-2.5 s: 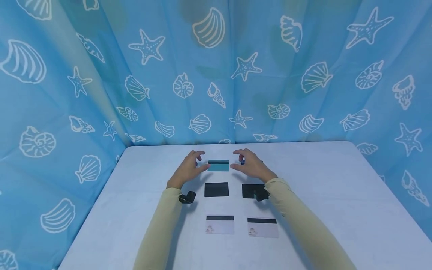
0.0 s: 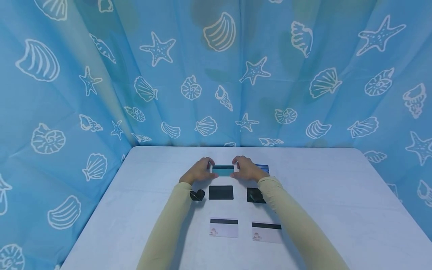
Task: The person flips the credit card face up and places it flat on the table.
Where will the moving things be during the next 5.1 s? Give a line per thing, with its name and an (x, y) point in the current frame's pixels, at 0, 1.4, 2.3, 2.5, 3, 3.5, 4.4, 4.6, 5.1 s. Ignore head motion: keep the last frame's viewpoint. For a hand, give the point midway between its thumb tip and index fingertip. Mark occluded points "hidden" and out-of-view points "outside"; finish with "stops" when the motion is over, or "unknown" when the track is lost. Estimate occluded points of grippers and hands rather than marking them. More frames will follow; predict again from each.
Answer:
left hand: (219, 168) (220, 167) (229, 166) (231, 165) (233, 166) (234, 165) stops

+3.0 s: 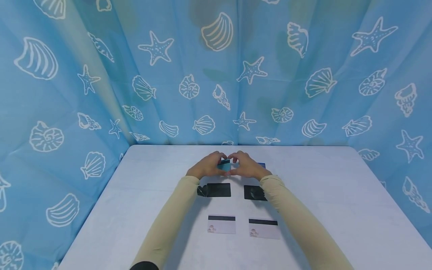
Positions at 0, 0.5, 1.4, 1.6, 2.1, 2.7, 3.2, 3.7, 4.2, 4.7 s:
left hand: (230, 165) (231, 164) (230, 160) (231, 160) (231, 160) (229, 159) (226, 158) (221, 158) (219, 159) (217, 162)

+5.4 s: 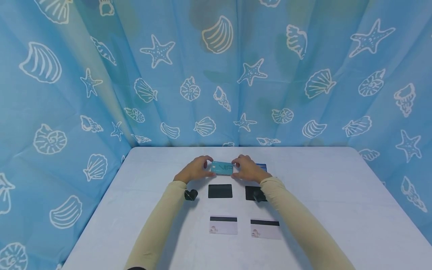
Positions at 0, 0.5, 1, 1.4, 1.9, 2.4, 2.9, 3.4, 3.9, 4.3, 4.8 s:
left hand: (218, 166) (217, 168) (217, 168) (217, 168) (217, 168) (217, 168) (217, 168) (217, 168) (217, 167) (217, 165) (227, 160)
right hand: (234, 168) (234, 169) (234, 169) (234, 170) (234, 169) (234, 169) (234, 169) (234, 170) (234, 169) (240, 163) (254, 157)

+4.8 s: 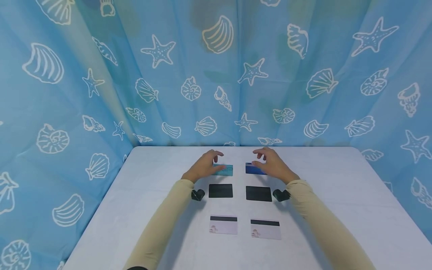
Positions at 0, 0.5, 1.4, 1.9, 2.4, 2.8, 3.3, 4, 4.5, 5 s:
left hand: (228, 160) (236, 162) (247, 167) (250, 166) (250, 168) (250, 169) (250, 169) (250, 169) (250, 168) (255, 166)
right hand: (254, 157) (263, 160) (266, 167) (266, 167) (266, 169) (265, 170) (265, 170) stops

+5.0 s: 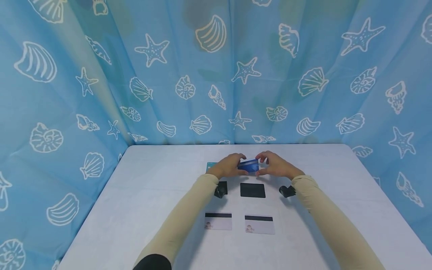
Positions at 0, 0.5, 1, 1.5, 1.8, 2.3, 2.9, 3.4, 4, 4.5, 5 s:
left hand: (249, 164) (253, 164) (257, 164) (257, 164) (258, 164) (257, 162) (257, 161) (258, 162) (258, 162) (255, 159) (252, 157)

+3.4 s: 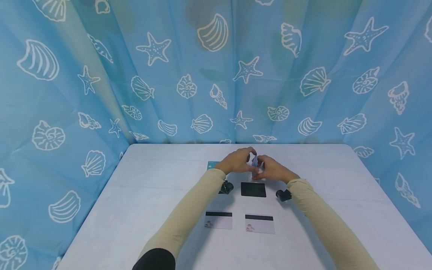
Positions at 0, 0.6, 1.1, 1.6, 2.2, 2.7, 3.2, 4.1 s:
left hand: (259, 161) (259, 161) (256, 159) (253, 157) (250, 157) (248, 159) (246, 161) (244, 165)

